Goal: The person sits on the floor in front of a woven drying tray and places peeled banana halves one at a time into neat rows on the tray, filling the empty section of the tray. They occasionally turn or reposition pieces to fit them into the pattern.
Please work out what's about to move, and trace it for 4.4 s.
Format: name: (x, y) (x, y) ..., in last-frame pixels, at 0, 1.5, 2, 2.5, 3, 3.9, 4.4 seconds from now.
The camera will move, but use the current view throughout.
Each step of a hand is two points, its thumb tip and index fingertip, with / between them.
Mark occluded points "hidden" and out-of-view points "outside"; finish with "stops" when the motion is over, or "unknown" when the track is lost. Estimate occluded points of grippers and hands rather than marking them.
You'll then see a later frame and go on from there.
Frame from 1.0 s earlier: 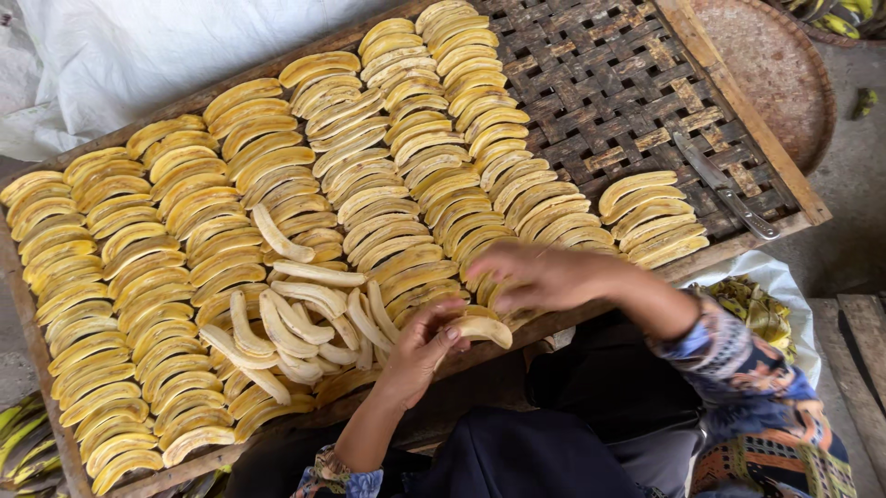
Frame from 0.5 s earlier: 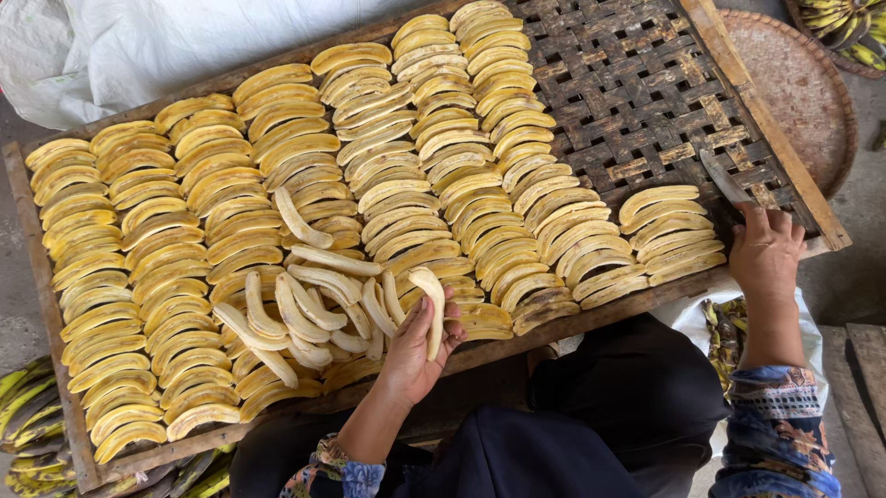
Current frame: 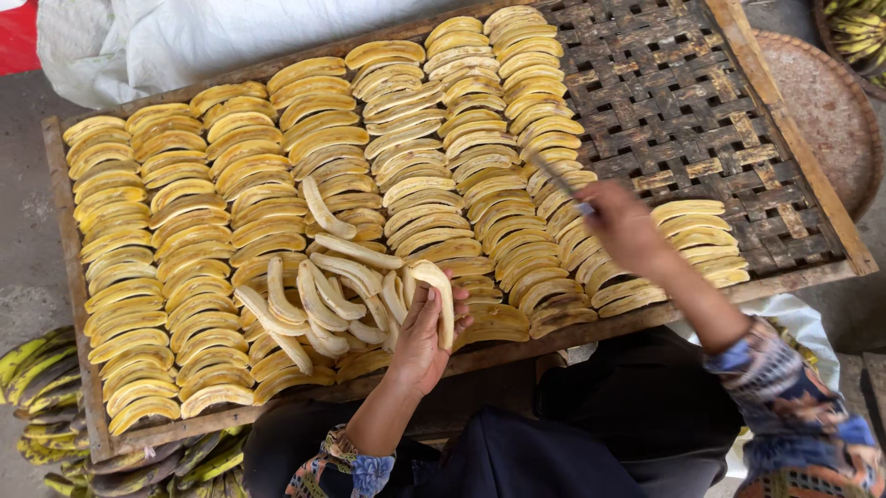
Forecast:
knife: (561, 183) (222, 336) (259, 337) stops
curved peeled banana half: (440, 293) (264, 286) (499, 278) (738, 253) (741, 271) (782, 238) (767, 239)
left hand: (430, 291)/(448, 276) (248, 295)/(259, 263) (429, 288)/(456, 256) (431, 300)/(446, 295) (413, 293)/(426, 287) stops
right hand: (585, 215)/(580, 196) (320, 323)/(328, 313) (471, 282)/(464, 257) (752, 265)/(728, 236) (750, 263)/(726, 247) (805, 245)/(804, 234) (784, 242)/(776, 227)

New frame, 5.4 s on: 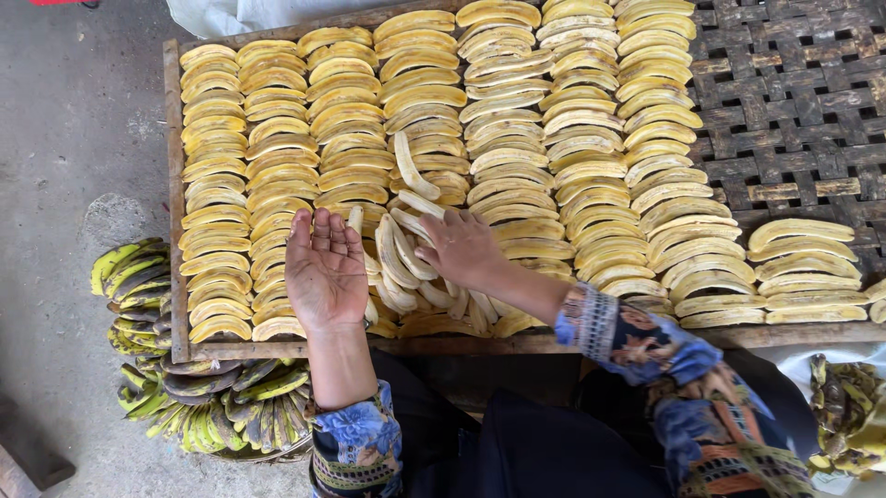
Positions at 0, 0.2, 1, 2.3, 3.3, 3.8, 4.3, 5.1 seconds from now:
thin peeled banana slice: (411, 224) (408, 222) (766, 213) (760, 200) (806, 193) stops
long pale banana slice: (421, 205) (421, 205) (421, 205) (421, 205) (421, 205) (418, 204) (516, 222) (728, 192)
left hand: (295, 225)/(303, 216) (296, 231)/(307, 221) (318, 218)/(327, 217) (339, 220)/(351, 220) (325, 227)/(336, 224) (316, 227)/(327, 224) (329, 219)/(341, 218) (339, 223)/(350, 224)
right hand: (417, 251)/(426, 219) (417, 238)/(424, 219) (760, 227)/(747, 206) (764, 213)/(763, 199) (626, 203)/(623, 190) (440, 231)/(426, 204) (523, 242)/(511, 203) (735, 207)/(721, 184)

